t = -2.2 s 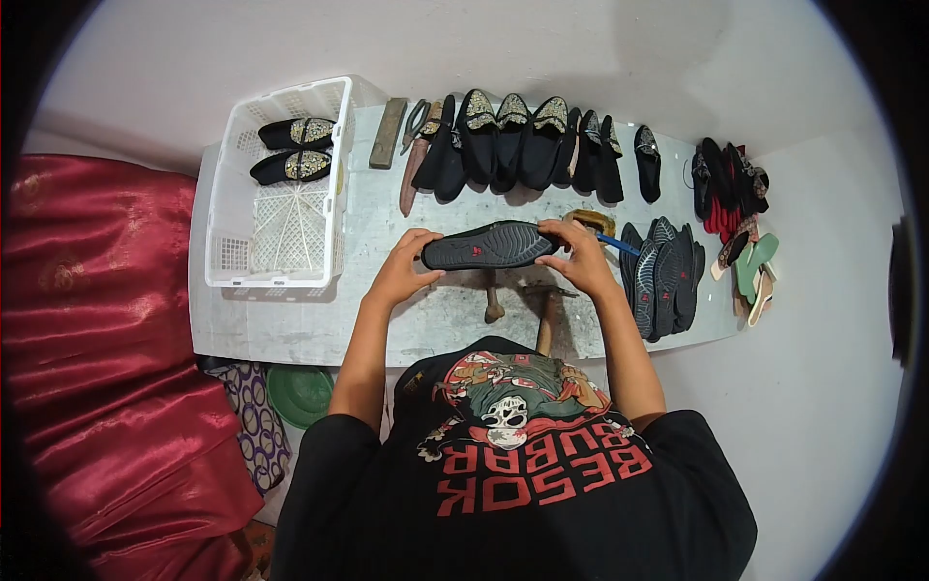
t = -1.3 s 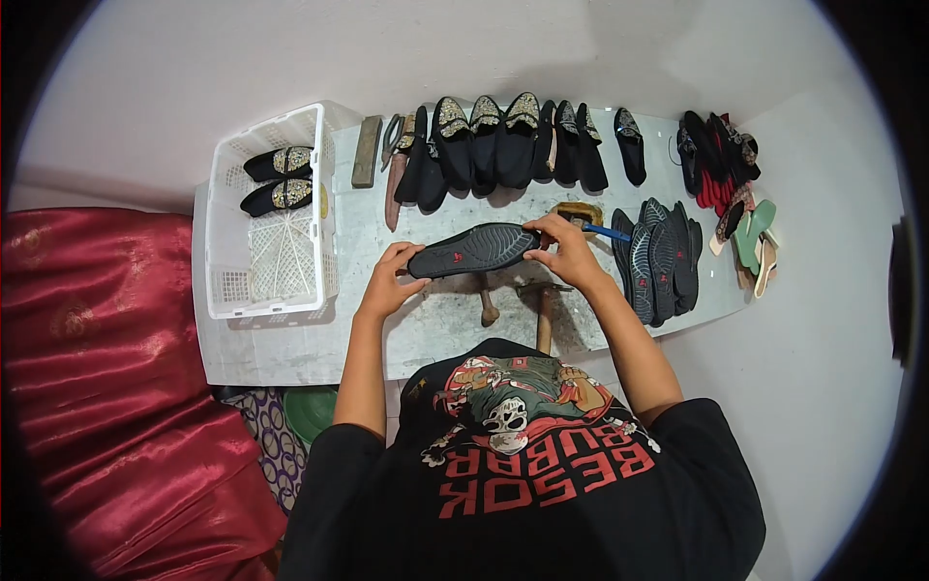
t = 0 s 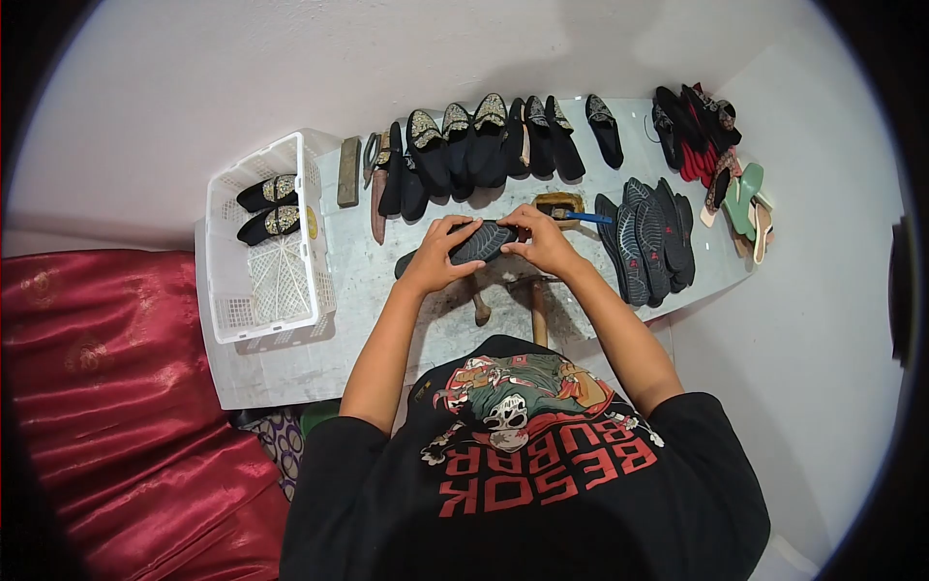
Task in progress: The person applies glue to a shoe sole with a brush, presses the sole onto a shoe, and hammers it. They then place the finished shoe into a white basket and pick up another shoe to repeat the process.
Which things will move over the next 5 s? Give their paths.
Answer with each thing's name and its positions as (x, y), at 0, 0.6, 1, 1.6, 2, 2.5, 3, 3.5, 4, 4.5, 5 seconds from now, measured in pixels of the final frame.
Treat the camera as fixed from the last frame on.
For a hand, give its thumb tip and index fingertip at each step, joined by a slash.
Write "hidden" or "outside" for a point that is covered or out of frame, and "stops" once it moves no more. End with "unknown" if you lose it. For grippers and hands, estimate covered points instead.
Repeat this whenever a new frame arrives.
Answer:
hammer with wooden handle: (539, 304) (539, 304) (539, 304) (539, 304) (539, 304) (539, 305) (536, 305) (577, 287) (556, 277) (545, 260) (558, 252)
left hand: (480, 267)/(481, 222) (480, 268)/(483, 222) (447, 248)/(442, 218) (413, 288)/(401, 260) (439, 270)/(425, 229) (484, 244)/(486, 221) (485, 240)/(483, 213) (472, 237)/(481, 223) (477, 248)/(491, 196) (480, 249)/(488, 205) (482, 250)/(494, 233)
right hand: (505, 252)/(501, 224) (504, 249)/(503, 225) (504, 250)/(503, 225) (504, 251)/(502, 225) (504, 250)/(502, 224) (540, 273)/(544, 254) (529, 307)/(545, 292) (555, 285)/(565, 283) (541, 254)/(531, 277) (524, 235)/(518, 261) (521, 234)/(523, 251)

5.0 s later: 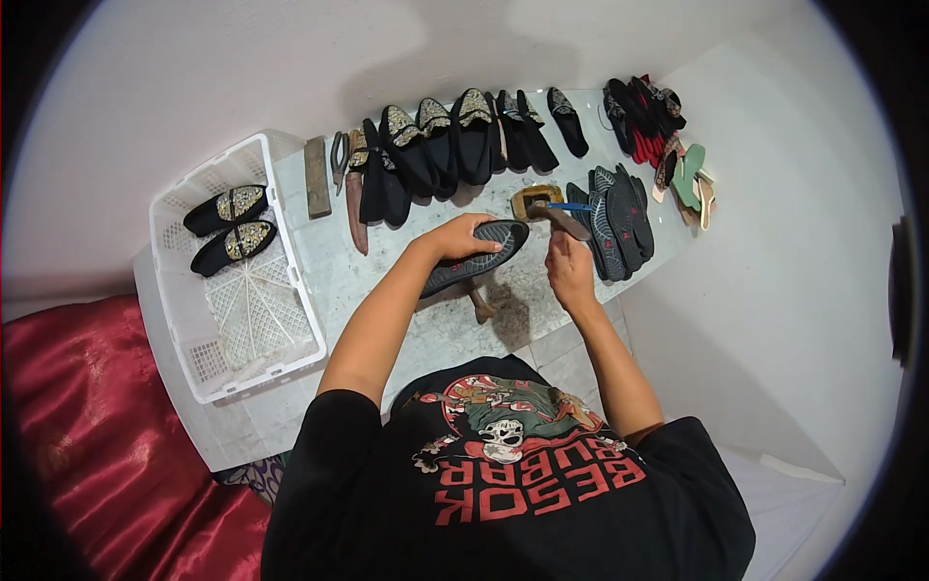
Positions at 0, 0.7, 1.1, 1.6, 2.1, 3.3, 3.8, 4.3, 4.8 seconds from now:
hammer with wooden handle: (560, 244) (546, 253) (543, 257) (541, 261) (551, 260) (544, 269) (531, 280) (532, 282) (515, 287)
right hand: (551, 234)/(546, 249) (537, 243)/(535, 262) (540, 248)/(538, 268) (536, 254)/(532, 271) (549, 254)/(542, 275) (538, 266)/(538, 277) (521, 281)/(523, 281) (522, 286)/(525, 285) (513, 296)/(517, 288)

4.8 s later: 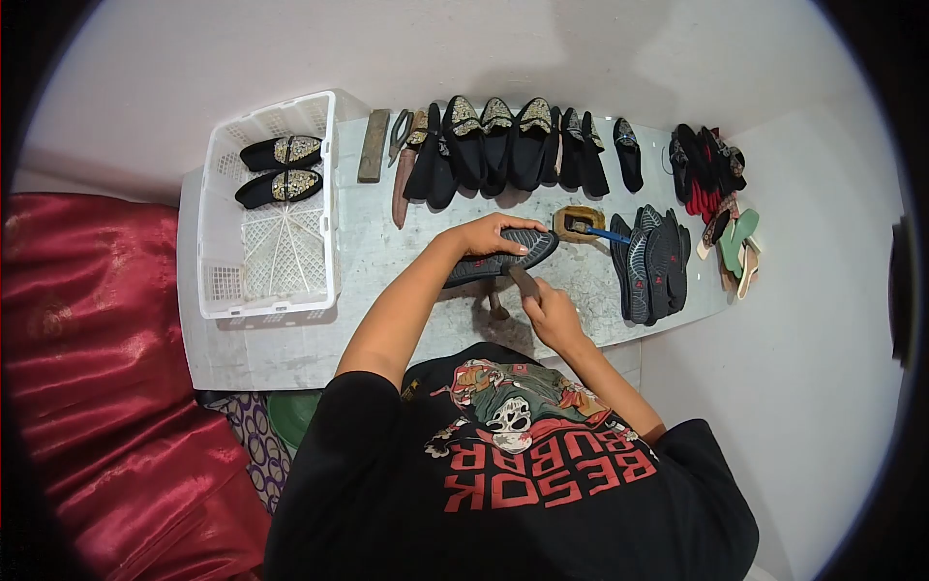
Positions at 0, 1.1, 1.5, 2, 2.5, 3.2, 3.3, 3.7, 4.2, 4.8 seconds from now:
hammer with wooden handle: (528, 290) (514, 302) (573, 275) (578, 254) (569, 243) (558, 229) (559, 227) (535, 230) (512, 231) (517, 237)
left hand: (526, 257)/(547, 231) (525, 259)/(544, 233) (520, 264)/(524, 251) (519, 264)/(525, 253) (518, 262)/(523, 251) (518, 272)/(518, 258) (517, 277)/(518, 258) (513, 278)/(516, 260) (510, 280)/(518, 258) (485, 276)/(475, 242)
right hand: (525, 299)/(532, 294) (511, 311)/(519, 300) (569, 271)/(558, 279) (574, 250)/(574, 271) (565, 237)/(566, 253) (554, 224)/(562, 244) (550, 223)/(557, 242) (531, 224)/(545, 245) (507, 230)/(524, 248) (509, 235)/(524, 251)

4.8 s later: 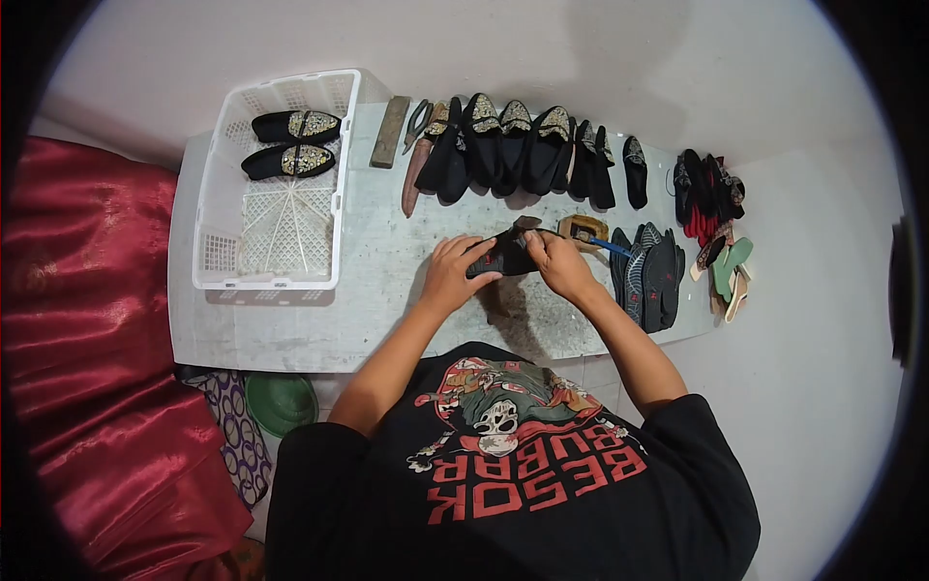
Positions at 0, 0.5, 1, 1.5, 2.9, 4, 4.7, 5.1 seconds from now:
hammer with wooden handle: (533, 237) (528, 272) (515, 257) (521, 268) (546, 276) (558, 263) (569, 269) (571, 263)
right hand: (527, 234)/(536, 252) (523, 273)/(533, 283) (518, 256)/(527, 267) (515, 272)/(526, 283) (541, 276)/(547, 287) (557, 261)/(561, 282) (562, 264)/(563, 279) (564, 258)/(565, 275)

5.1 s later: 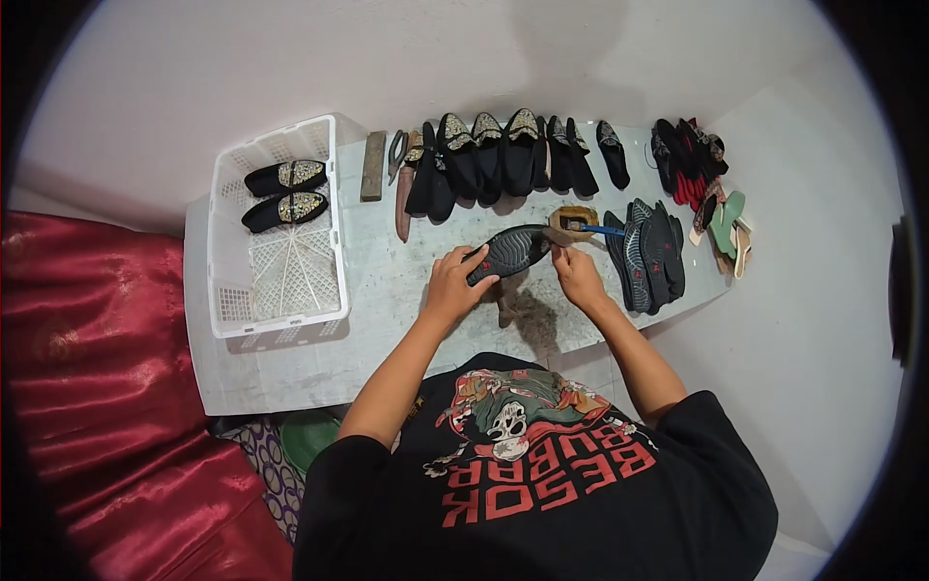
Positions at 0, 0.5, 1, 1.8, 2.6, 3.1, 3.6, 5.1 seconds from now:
black loafer with gold patterned top and ribbed sole: (499, 257) (504, 256) (503, 256) (498, 259) (499, 259) (514, 249) (567, 215) (300, 261)
hammer with wooden handle: (559, 248) (578, 251) (578, 313) (546, 292) stops
left hand: (495, 281)/(486, 249) (495, 282)/(488, 249) (494, 282)/(487, 250) (466, 299)/(441, 249) (463, 298)/(459, 265) (474, 280)/(472, 247) (540, 208)/(526, 191) (229, 262)/(256, 281)
right hand: (552, 245)/(559, 262) (573, 237)/(570, 246) (573, 310)/(573, 302) (548, 302)/(551, 281) (556, 261)/(541, 235) (576, 247)/(562, 227) (612, 229)/(606, 209) (356, 243)/(352, 252)

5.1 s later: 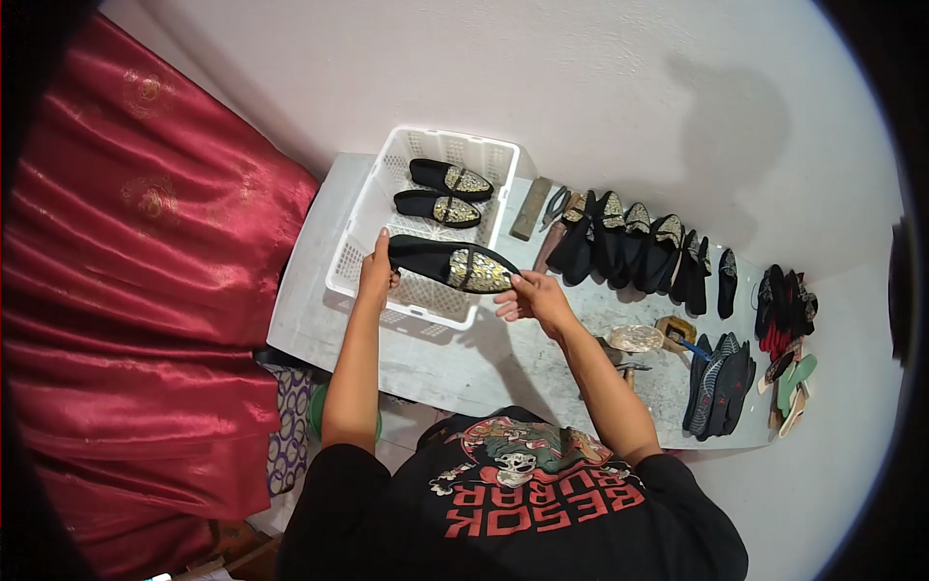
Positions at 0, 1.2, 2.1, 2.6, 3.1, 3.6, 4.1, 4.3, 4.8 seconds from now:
black loafer with gold patterned top and ribbed sole: (451, 264) (429, 240) stops
black loafer with gold patterned top: (570, 238) (570, 238) (570, 238) (570, 238) (570, 238) (576, 236) (572, 231) (582, 249) (551, 281)
left hand: (384, 231)/(399, 260) (386, 210)/(393, 233) (378, 216)/(397, 235) (376, 224)/(391, 238) (497, 227)/(504, 224) (534, 295)/(535, 290) (512, 314)/(518, 310) (521, 291)/(528, 292) (516, 296)/(532, 309)
right hand: (514, 276)/(503, 281) (453, 241)/(455, 247) (444, 234)/(458, 228) (447, 229)/(441, 227) (570, 266)/(558, 254) (549, 273)/(562, 243) (558, 272)/(565, 260) (554, 278)/(565, 271) (528, 335)/(536, 321)

